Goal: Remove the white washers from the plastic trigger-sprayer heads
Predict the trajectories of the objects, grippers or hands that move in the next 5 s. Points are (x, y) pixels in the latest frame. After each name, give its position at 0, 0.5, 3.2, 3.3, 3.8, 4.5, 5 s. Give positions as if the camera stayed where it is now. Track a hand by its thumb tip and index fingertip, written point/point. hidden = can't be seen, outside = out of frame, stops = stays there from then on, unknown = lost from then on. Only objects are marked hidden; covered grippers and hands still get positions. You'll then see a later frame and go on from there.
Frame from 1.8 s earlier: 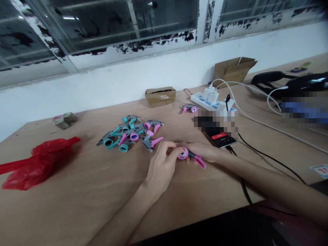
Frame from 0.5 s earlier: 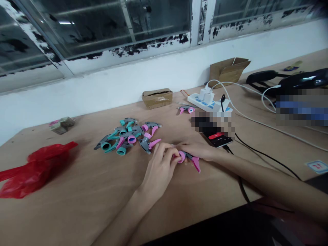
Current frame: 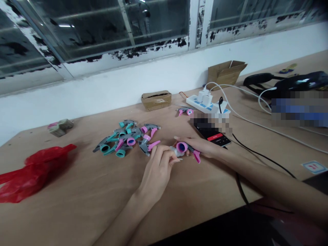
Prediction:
pink and grey sprayer head: (184, 111) (184, 111) hidden (171, 113) (170, 149) (171, 146) (169, 149)
white washer: (178, 156) (169, 153) hidden hidden hidden hidden hidden
white washer: (190, 112) (190, 112) hidden hidden (168, 155) (165, 152) (163, 153)
left hand: (174, 157)/(176, 161) (168, 152)/(170, 152) (120, 139)/(115, 134) (130, 145)/(127, 139) (165, 160)/(167, 155) (161, 156)/(166, 151) (158, 155)/(163, 153)
right hand: (174, 139)/(175, 150) (178, 133)/(175, 141) unknown

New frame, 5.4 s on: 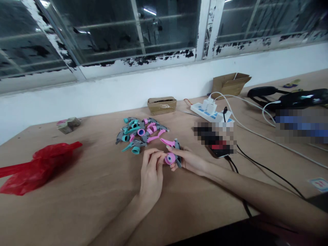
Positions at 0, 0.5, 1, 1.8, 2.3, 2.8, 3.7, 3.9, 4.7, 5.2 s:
pink and grey sprayer head: (175, 153) (177, 151) (177, 153) (182, 143) (165, 126) (167, 125) (167, 125) (167, 125) (167, 125) hidden
teal and grey sprayer head: (135, 147) (135, 147) (135, 147) (135, 147) (135, 147) (135, 147) (130, 149) (140, 153) (120, 142) (122, 146)
white washer: (170, 159) (171, 158) (171, 160) (171, 161) (160, 167) stops
bunch of white washers: (178, 159) (178, 159) (178, 159) (178, 159) (178, 159) (178, 159) (175, 158) (175, 164) (169, 177) (169, 177)
pile of pink and teal sprayer heads: (141, 133) (141, 133) (141, 133) (141, 133) (141, 133) (141, 133) (141, 133) (141, 133) (141, 133) (134, 130)
left hand: (160, 158)/(166, 157) (169, 161)/(171, 158) (167, 160)/(170, 164) (168, 160)/(171, 161) (161, 157)/(164, 159) (159, 156)/(163, 157) (133, 151)/(129, 146) (142, 155)/(138, 148) (124, 143)/(117, 140) (125, 150)/(117, 145)
right hand: (169, 148)/(169, 155) (169, 148)/(169, 153) (169, 150)/(168, 155) (176, 139)/(180, 141) (163, 120)/(163, 119) (160, 124)/(159, 121) (169, 165)/(163, 153) (172, 181)/(164, 158) (160, 149)/(166, 128) (137, 142)/(142, 125)

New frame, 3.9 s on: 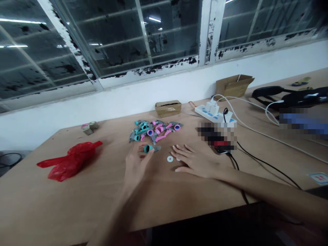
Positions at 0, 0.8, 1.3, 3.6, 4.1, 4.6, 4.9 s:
teal and grey sprayer head: (150, 148) (134, 140) (135, 143) hidden hidden hidden hidden
teal and grey sprayer head: hidden hidden hidden hidden (163, 133) (184, 151) (184, 147)
white washer: (170, 159) (170, 159) (170, 159) (170, 159) (170, 159) (165, 163) (163, 162)
bunch of white washers: (179, 159) (176, 170) stops
pile of pink and teal sprayer heads: (153, 131) (153, 131) (144, 130) (136, 140) stops
left hand: (152, 149)/(149, 145) (137, 140)/(131, 138) (137, 146)/(131, 142) (121, 137)/(123, 135) (139, 148)/(141, 144) (166, 163)/(165, 161) (165, 161)/(164, 162)
right hand: (177, 172)/(170, 153) (166, 146)/(172, 128) (146, 141)/(150, 126) unknown

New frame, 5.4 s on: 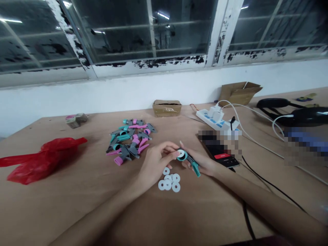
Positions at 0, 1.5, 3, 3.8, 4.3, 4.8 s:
teal and grey sprayer head: (188, 159) (188, 159) (181, 125) stops
teal and grey sprayer head: hidden hidden (112, 148) (185, 165) (183, 163) (183, 161)
white washer: (181, 154) (181, 155) hidden (180, 125) stops
white washer: hidden hidden hidden hidden (162, 184) (166, 160)
left hand: (178, 153)/(179, 151) (180, 156)/(182, 154) (110, 149)/(117, 145) (178, 170)/(173, 157) (165, 191)/(163, 182) (166, 161)/(166, 163)
right hand: (180, 143)/(182, 158) (179, 142)/(182, 157) (164, 139)/(162, 138) (182, 182)/(172, 158) (180, 171)/(179, 164) (181, 169)/(178, 161)

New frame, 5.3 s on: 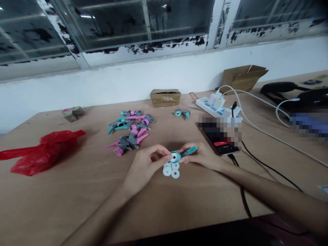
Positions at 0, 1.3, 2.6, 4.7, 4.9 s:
teal and grey sprayer head: (183, 154) (184, 153) (192, 147) (182, 112) (182, 112)
teal and grey sprayer head: hidden hidden hidden (102, 122) (172, 147)
white washer: (174, 157) (174, 156) (184, 147) (178, 110) (178, 110)
left hand: (171, 157)/(171, 158) (172, 160)/(174, 159) (187, 152)/(190, 140) (103, 131)/(103, 135) (157, 151)/(154, 154)
right hand: (181, 163)/(177, 155) (182, 161)/(178, 155) (189, 151)/(183, 141) (184, 151)/(182, 152) (183, 161)/(182, 135)

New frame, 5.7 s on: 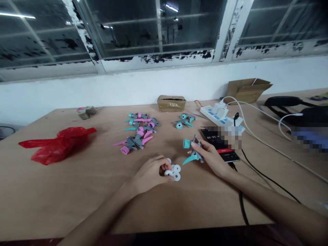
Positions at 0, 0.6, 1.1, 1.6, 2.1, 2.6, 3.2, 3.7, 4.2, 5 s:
teal and grey sprayer head: (194, 148) (191, 151) (191, 153) (190, 155) (188, 167) (187, 169) (186, 167) (185, 165) (188, 145) (188, 126)
white washer: (168, 173) (170, 169) (169, 168) (169, 163) (177, 163) (178, 165) (176, 164) (175, 162) hidden hidden
left hand: (174, 179)/(171, 173) (172, 168)/(174, 172) (168, 166)/(171, 169) (169, 164)/(166, 164) (175, 165)/(169, 163) (173, 167)/(172, 167) (174, 168)/(177, 166) (172, 166)/(175, 165) (166, 160)/(169, 158) unknown
right hand: (192, 145)/(190, 147) (190, 146)/(187, 148) (189, 147)/(186, 149) (187, 150)/(185, 153) (185, 155)/(184, 164) (184, 158)/(182, 168) (183, 157)/(181, 165) (181, 157)/(180, 164) (183, 140)/(182, 141) (188, 132)/(189, 130)

